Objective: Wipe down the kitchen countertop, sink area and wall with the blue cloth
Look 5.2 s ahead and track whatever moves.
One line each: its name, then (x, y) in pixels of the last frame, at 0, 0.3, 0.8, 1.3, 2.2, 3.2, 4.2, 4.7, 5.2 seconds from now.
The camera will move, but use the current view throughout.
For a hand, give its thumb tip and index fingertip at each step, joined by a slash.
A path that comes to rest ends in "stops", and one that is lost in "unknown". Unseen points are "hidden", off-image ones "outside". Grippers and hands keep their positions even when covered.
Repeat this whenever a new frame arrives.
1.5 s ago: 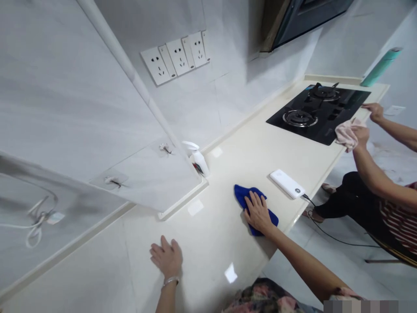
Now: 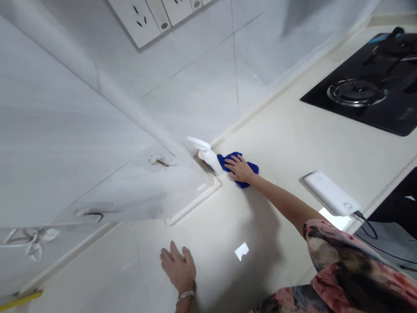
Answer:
blue cloth: (238, 169) (247, 197) (246, 253) (273, 222) (200, 239) (285, 226) (196, 268) (192, 260) (161, 241)
left hand: (183, 248)/(171, 243) (183, 248)/(171, 242) (187, 253)/(178, 242) (143, 295)/(133, 289) (147, 294)/(134, 290) (149, 293)/(133, 289) (154, 284)/(145, 277) (211, 273)/(208, 257) (168, 250)/(161, 240)
right hand: (230, 172)/(224, 165) (236, 201)/(232, 188) (235, 259)/(227, 241) (262, 223)/(260, 207) (187, 253)/(184, 231) (274, 223)/(279, 207) (208, 258)/(201, 240) (273, 258)/(261, 248) (269, 263)/(259, 250)

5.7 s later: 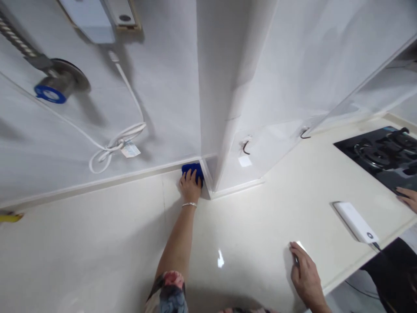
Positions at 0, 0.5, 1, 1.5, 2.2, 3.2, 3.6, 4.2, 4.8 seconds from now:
blue cloth: (192, 173) (193, 178) (197, 230) (198, 198) (199, 167) (224, 234) (235, 265) (217, 285) (210, 243)
left hand: (197, 178)/(195, 170) (197, 184)/(196, 177) (201, 232)/(201, 223) unknown
right hand: (296, 265)/(290, 251) (295, 262)/(289, 248) (291, 263)/(287, 248) (292, 270)/(290, 252) (295, 275)/(292, 255) (293, 268)/(290, 251) stops

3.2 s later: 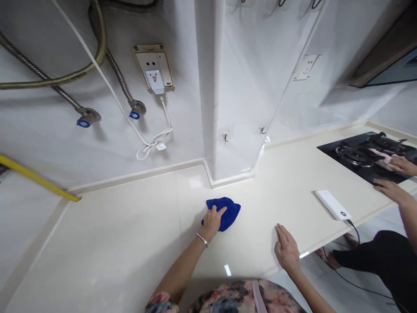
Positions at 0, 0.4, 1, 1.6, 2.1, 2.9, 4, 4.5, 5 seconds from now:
blue cloth: (222, 212) (228, 225) (209, 205) (211, 219) (267, 247) (144, 278) (277, 236) (196, 219) (147, 274)
left hand: (216, 215)/(225, 209) (213, 215)/(214, 208) (201, 182)/(199, 177) (210, 210)/(199, 202) (278, 251)/(271, 230) (150, 265)/(132, 268) (288, 237)/(286, 223) (195, 216)/(190, 208) (150, 272)/(135, 269)
right hand: (280, 242)/(276, 227) (280, 241)/(276, 226) (279, 242)/(275, 227) (280, 242)/(277, 227) (285, 244)/(278, 230) (288, 239)/(281, 228) (296, 240)/(290, 227) (294, 241)/(289, 233) (295, 242)/(290, 233)

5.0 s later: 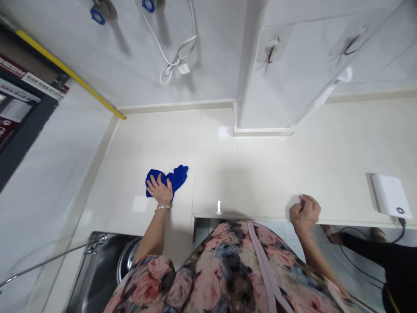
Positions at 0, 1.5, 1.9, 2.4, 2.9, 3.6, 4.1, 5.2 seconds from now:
blue cloth: (166, 181) (226, 166) (225, 175) (246, 191) (279, 194) (288, 186) (284, 192) (300, 202)
left hand: (167, 180)/(158, 175) (227, 164)/(222, 155) (215, 167)/(211, 158) (236, 180)/(232, 173) (248, 180)/(247, 168) (212, 174)/(206, 166) (214, 175)/(208, 165) (201, 167)/(196, 157)
right hand: (299, 206)/(298, 198) (296, 202)/(295, 194) (269, 193)/(271, 180) (271, 196)/(267, 191) (319, 209)/(323, 203) (293, 181)/(285, 179) (311, 198)/(328, 189) (307, 208)/(310, 208)

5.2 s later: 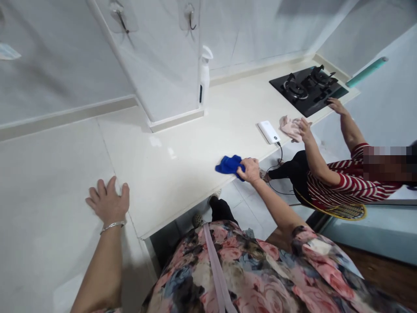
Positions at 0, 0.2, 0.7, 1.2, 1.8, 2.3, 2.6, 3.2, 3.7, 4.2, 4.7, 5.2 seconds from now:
blue cloth: (233, 166) (248, 154) (194, 195) (203, 192) (205, 186) (162, 216) (211, 183) (148, 231) (183, 208) (224, 182) (150, 227) (208, 186)
left hand: (126, 185)/(115, 179) (126, 185)/(116, 179) (127, 185)/(116, 179) (128, 187)/(117, 180) (130, 188)/(118, 179) (128, 187)/(118, 179) (129, 190)/(116, 181) (119, 195)/(107, 184) (116, 195)/(106, 184) stops
right hand: (238, 168)/(240, 167) (251, 154)/(252, 155) (194, 200)/(199, 196) (206, 195)/(209, 191) (204, 191)/(208, 187) (163, 222)/(157, 211) (216, 185)/(216, 177) (147, 244)/(148, 233) (184, 215)/(181, 204) (221, 188)/(222, 184) (148, 242)/(148, 232) (208, 194)/(207, 185)

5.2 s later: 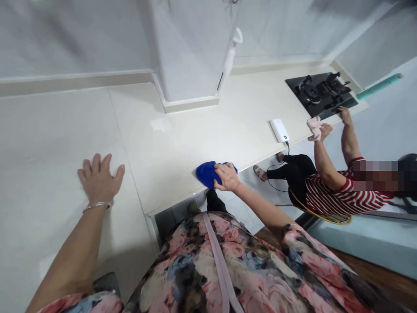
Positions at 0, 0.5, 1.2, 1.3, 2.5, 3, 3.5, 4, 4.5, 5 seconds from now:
blue cloth: (214, 174) (253, 155) (172, 195) (186, 187) (195, 172) (231, 159) (241, 135) (203, 123) (167, 131) (174, 155)
left hand: (122, 167)/(109, 156) (123, 168)/(108, 155) (120, 166)/(109, 157) (120, 166)/(109, 156) (121, 166)/(109, 156) (121, 166)/(108, 157) (118, 167)/(107, 158) (114, 170)/(104, 158) (108, 171)/(101, 161) (109, 170)/(102, 160)
right hand: (213, 181)/(213, 173) (253, 156)/(257, 153) (171, 205)/(173, 197) (185, 195)/(187, 187) (188, 177)/(192, 170) (231, 159)/(233, 155) (236, 132)/(241, 131) (196, 122)/(200, 119) (159, 132)/(161, 127) (171, 160)/(171, 150)

